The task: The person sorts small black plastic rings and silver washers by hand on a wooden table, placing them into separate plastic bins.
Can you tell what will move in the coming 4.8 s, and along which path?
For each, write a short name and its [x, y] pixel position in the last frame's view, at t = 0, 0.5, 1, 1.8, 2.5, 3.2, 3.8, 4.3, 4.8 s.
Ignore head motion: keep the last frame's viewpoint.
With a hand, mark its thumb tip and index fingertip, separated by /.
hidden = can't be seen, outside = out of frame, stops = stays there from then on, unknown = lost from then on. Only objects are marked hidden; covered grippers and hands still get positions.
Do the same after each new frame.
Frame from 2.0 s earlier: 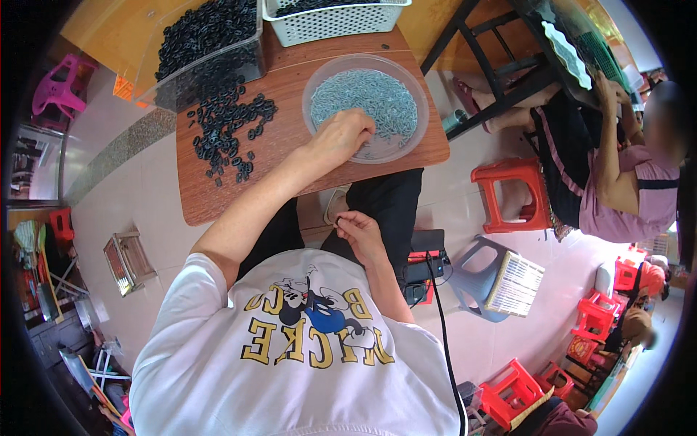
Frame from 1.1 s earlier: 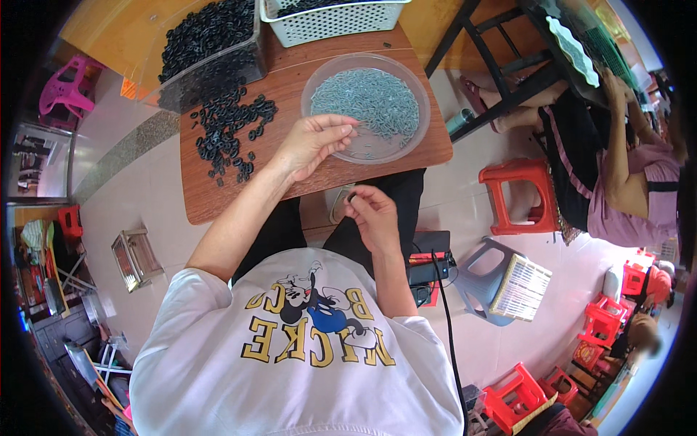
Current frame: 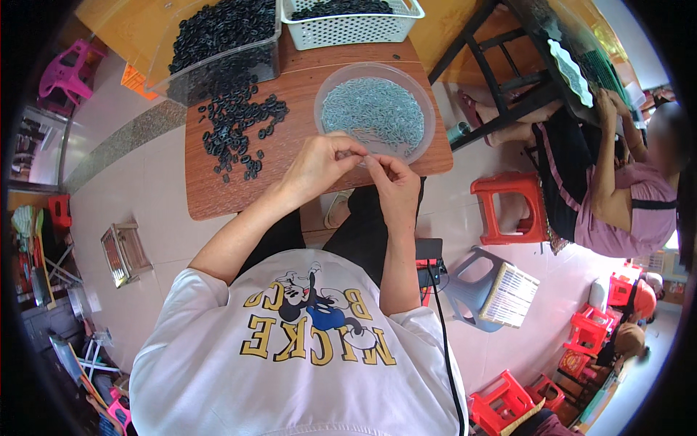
small black plastic piece: hidden hidden hidden [270, 175] [268, 180] [266, 186] [264, 191] [266, 198] [270, 216]
pinch of small silver metal pins: [365, 156] [309, 168] [259, 182] [265, 174] [267, 179] [267, 184] [266, 188] [273, 196] [280, 203]
left hand: [356, 163]/[359, 155] [297, 181]/[298, 169] [255, 188]/[258, 181] [256, 177]/[259, 169] [257, 183]/[259, 172] [256, 187]/[258, 176] [256, 191]/[258, 180] [260, 197]/[260, 185] [263, 216]/[263, 198]
right hand: [371, 162]/[371, 160] [311, 175]/[311, 174] [278, 143]/[279, 137] [274, 181]/[271, 167] [274, 185]/[271, 171] [273, 189]/[268, 175] [273, 195]/[268, 182] [271, 202]/[269, 192] [274, 219]/[275, 210]

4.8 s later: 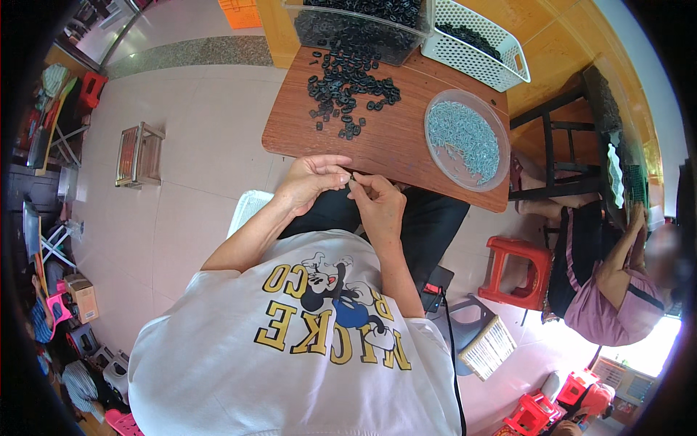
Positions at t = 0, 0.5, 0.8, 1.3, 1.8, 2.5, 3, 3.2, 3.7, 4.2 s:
small black plastic piece: [350, 180] [377, 183] [387, 189] [391, 177] [390, 152] [391, 149] [390, 145] [390, 144] [389, 146] [378, 141]
black plastic oval ring: hidden hidden [360, 120] [361, 127] [383, 134] [394, 134] [392, 139] [391, 138] [390, 142] [379, 138]
pinch of small silver metal pins: [369, 172] [372, 182] [381, 187] [386, 175] [391, 146] hidden hidden hidden hidden hidden
left hand: [344, 176]/[347, 161] [345, 145]/[345, 130] [353, 129]/[357, 118] [354, 130]/[363, 121] [377, 134]/[382, 130] [383, 133]/[387, 129] [383, 141]/[386, 134] [384, 149]/[389, 136] [384, 149]/[390, 139] [372, 149]/[375, 130]
right hand: [355, 184]/[357, 177] [377, 192]/[378, 184] [387, 197]/[388, 188] [391, 183]/[393, 174] [396, 155]/[395, 148] [398, 150]/[396, 148] [395, 147]/[398, 136] [394, 150]/[396, 135] [391, 152]/[393, 140] [389, 142]/[387, 132]

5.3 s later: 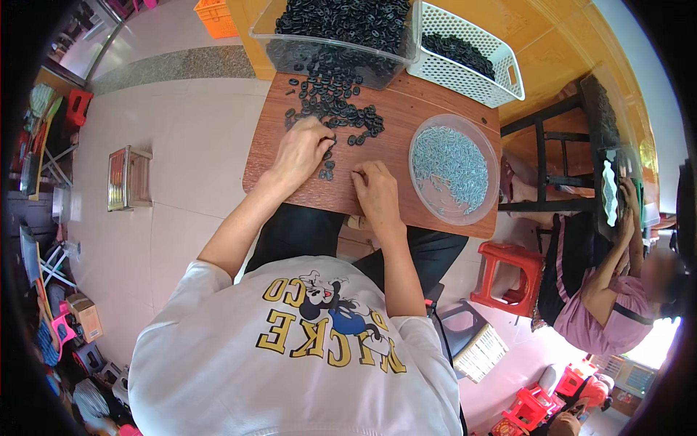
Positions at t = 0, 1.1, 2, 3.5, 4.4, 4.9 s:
small black plastic piece: hidden [367, 182] [377, 180] [365, 184] [357, 199] [366, 199]
left hand: [328, 142]/[328, 135] [331, 136]/[330, 132] [355, 177]/[359, 174] [355, 181]/[357, 174] [349, 199]/[352, 181] [331, 179]/[331, 167]
right hand: [357, 174]/[358, 165] [373, 186]/[372, 180] [379, 184]/[382, 169] [366, 192]/[365, 186] [360, 205]/[359, 200] [371, 203]/[370, 197]

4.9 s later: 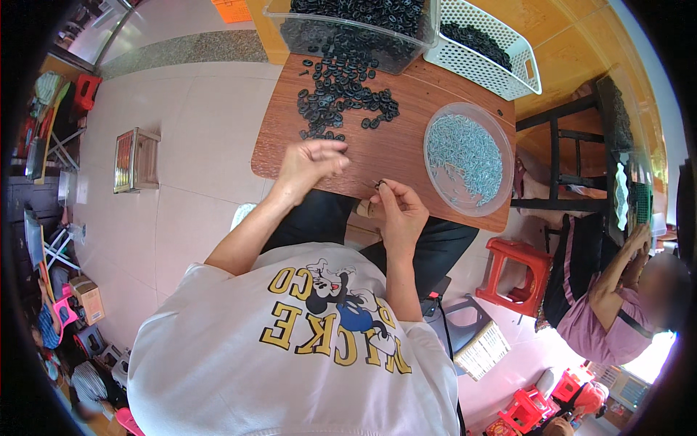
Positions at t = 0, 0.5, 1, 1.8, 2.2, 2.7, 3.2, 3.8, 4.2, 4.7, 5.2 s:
small black plastic piece: [379, 184] [379, 179] [379, 163] [378, 169] [378, 169] [381, 170] [382, 172] hidden hidden hidden hidden
black plastic oval ring: hidden [340, 137] [371, 147] [381, 163] [378, 165] [381, 166] [382, 170] hidden hidden hidden hidden
small black plastic piece: hidden hidden hidden hidden hidden hidden [345, 149] [345, 149] [343, 152] [345, 150] [389, 207]
left hand: [344, 161]/[344, 150] [336, 141]/[341, 131] [361, 147]/[367, 141] [373, 164]/[379, 157] [372, 174]/[378, 159] [371, 177]/[380, 160] [372, 175]/[382, 162] [320, 156]/[324, 146] [313, 155]/[317, 150] [318, 154]/[322, 148] [423, 170]/[428, 164]
right hand: [383, 188]/[383, 182] [384, 182]/[384, 176] [385, 166]/[384, 163] [381, 174]/[385, 156] [381, 175]/[385, 156] [384, 176]/[386, 159] [384, 177]/[386, 165] [452, 75]/[464, 61] [346, 160]/[349, 149] [351, 158]/[356, 149] [390, 211]/[390, 201]

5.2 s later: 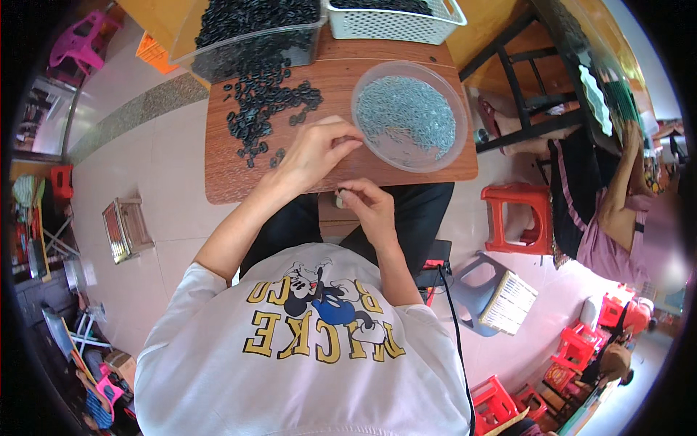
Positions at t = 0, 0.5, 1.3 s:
small black plastic piece: [339, 192] [375, 207] [388, 190]
left hand: [355, 144]/[359, 136] [409, 146]/[414, 141] [389, 128]/[393, 128]
right hand: [343, 195]/[339, 186] [374, 212]/[374, 203] [389, 193]/[391, 185]

